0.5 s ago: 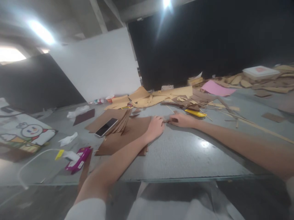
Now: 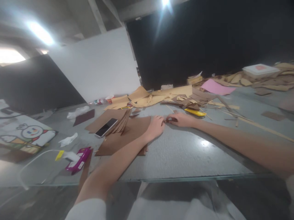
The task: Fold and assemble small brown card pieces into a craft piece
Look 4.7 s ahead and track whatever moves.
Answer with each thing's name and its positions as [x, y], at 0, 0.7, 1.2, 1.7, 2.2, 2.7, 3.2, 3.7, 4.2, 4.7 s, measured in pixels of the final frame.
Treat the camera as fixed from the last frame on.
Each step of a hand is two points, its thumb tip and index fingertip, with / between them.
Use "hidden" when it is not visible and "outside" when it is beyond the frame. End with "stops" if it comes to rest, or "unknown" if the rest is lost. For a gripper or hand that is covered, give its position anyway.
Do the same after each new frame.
small folded brown card piece: [165, 121] [166, 120] [165, 118] [165, 118] [164, 117] [163, 116] [159, 114] [161, 114] [162, 115] [163, 117]
left hand: [163, 123]/[166, 124] [163, 122]/[166, 123] [163, 121]/[167, 121] [170, 122]/[169, 115] [167, 120]/[169, 116] [166, 116]/[166, 115] [162, 113]/[161, 116] [163, 115]/[164, 113] [163, 114]/[164, 116] [163, 115]/[164, 117]
right hand: [169, 122]/[167, 121] [169, 120]/[167, 122] [168, 120]/[169, 122] [167, 117]/[174, 120] [166, 118]/[170, 118] [167, 120]/[164, 120] [168, 121]/[161, 118] [168, 120]/[161, 117] [169, 120]/[163, 118] [169, 122]/[162, 122]

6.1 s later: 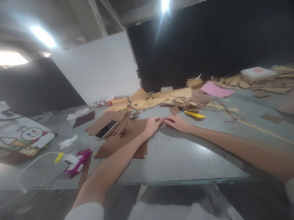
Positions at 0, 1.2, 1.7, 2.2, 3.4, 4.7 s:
long brown card craft strip: [169, 105] [169, 105] [169, 105] [169, 105] [160, 107] [157, 115]
left hand: [165, 118]/[164, 122] [165, 121]/[161, 128] [165, 123]/[158, 130] [165, 120]/[159, 129] [156, 110]/[160, 99] [157, 115]/[158, 116]
right hand: [165, 121]/[169, 126] [163, 118]/[165, 122] [163, 121]/[165, 127] [163, 122]/[163, 126] [160, 105]/[161, 109] [163, 108]/[162, 112]

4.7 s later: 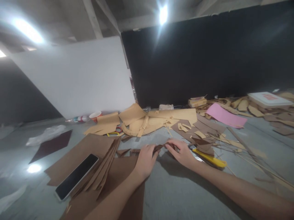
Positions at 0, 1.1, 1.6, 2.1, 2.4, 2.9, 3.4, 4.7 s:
left hand: [158, 150]/[159, 151] [158, 151]/[160, 151] [159, 152]/[160, 151] [159, 152]/[161, 151] [159, 152]/[160, 150] [159, 151]/[160, 149] stops

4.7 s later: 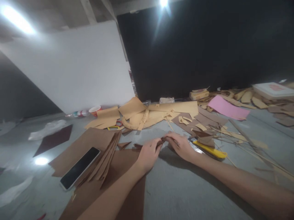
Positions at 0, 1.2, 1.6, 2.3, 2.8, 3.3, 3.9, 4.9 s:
right hand: [168, 139]/[164, 140] [166, 141]/[160, 139] [170, 139]/[166, 138] [168, 141]/[165, 144] [168, 141]/[165, 144] [167, 142]/[164, 144] stops

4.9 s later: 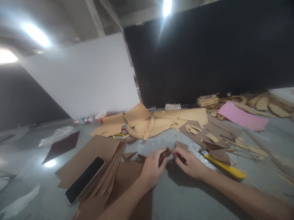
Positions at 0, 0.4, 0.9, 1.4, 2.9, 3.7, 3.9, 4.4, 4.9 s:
right hand: [175, 157]/[172, 158] [175, 157]/[173, 158] [175, 158]/[174, 159] [175, 158]/[174, 159] [175, 157]/[174, 157] [177, 157]/[170, 153] [178, 156]/[171, 152] [179, 156]/[170, 154] [178, 156]/[170, 155]

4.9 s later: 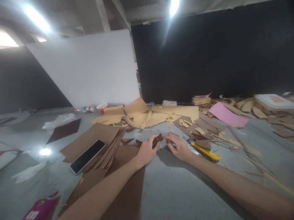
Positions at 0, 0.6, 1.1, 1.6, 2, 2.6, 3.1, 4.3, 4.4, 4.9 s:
left hand: [159, 142]/[159, 136] [159, 142]/[159, 136] [160, 142]/[159, 136] [160, 144]/[161, 141] [161, 145]/[162, 141] [159, 144]/[161, 140] [160, 145]/[162, 139] [158, 140]/[161, 134] stops
right hand: [169, 142]/[162, 140] [168, 142]/[162, 140] [168, 142]/[163, 138] [164, 139]/[162, 141] [164, 138]/[164, 140] [163, 141]/[162, 143] [163, 138]/[163, 141] [168, 137]/[165, 139] stops

